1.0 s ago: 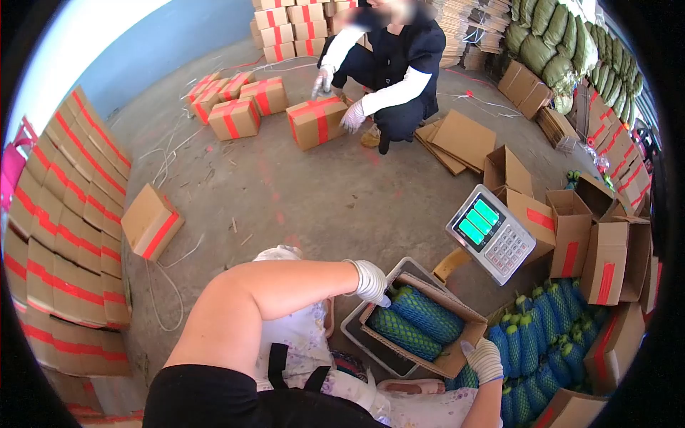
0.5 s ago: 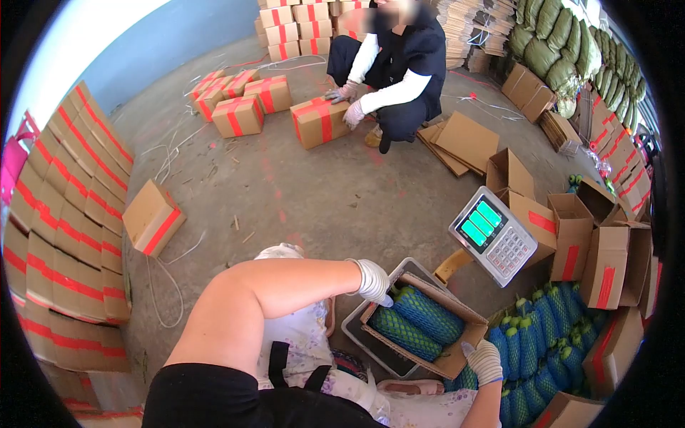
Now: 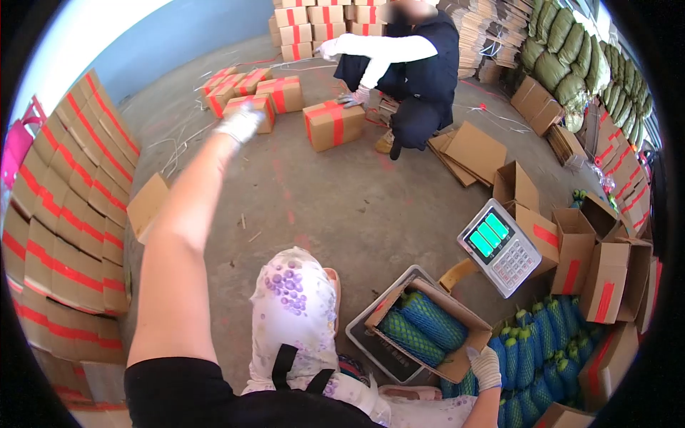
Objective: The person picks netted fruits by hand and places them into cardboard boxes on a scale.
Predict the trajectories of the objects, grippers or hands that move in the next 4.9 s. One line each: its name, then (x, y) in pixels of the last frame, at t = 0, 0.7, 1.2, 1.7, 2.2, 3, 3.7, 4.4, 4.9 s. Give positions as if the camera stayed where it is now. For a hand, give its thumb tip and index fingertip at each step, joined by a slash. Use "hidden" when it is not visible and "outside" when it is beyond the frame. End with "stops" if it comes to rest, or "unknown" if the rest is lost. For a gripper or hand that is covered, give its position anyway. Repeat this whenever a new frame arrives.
open cardboard box of netted fruits: (429, 327) (426, 330) (428, 325) (431, 328) (437, 328) (442, 325) (440, 326) (357, 235) (283, 229)
left hand: (261, 113)/(259, 106) (231, 353)/(223, 344) (219, 271)/(212, 255) (392, 233)/(364, 222) (399, 314)/(376, 300) (396, 309)/(379, 300) (395, 304)/(379, 304) (293, 226)/(287, 234) (260, 267)/(266, 270)
right hand: (468, 350)/(472, 349) (471, 349)/(474, 348) (474, 346)/(476, 344) (469, 349)/(473, 349) (466, 354)/(471, 352) (466, 352)/(472, 352) (467, 351)/(469, 353) (407, 245)/(410, 246) (419, 341)/(428, 328)

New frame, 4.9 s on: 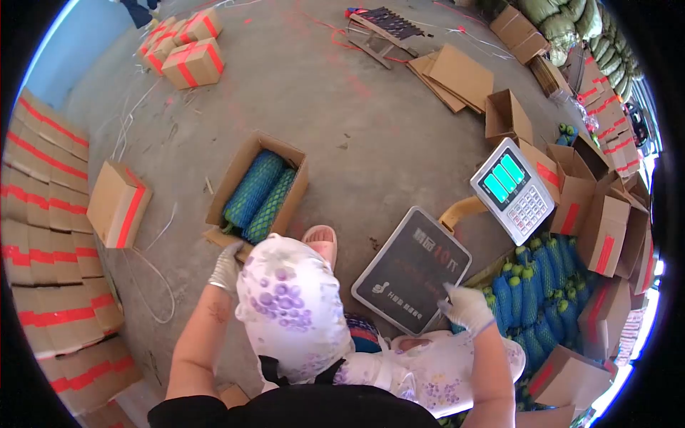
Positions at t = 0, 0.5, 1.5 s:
open cardboard box of netted fruits: (258, 195) (261, 100) (509, 166)
left hand: (240, 243)/(249, 244) (248, 118)/(261, 119) (458, 381)/(463, 379)
right hand: (438, 302)/(445, 285) (429, 339)/(437, 325) (403, 328)/(402, 320)

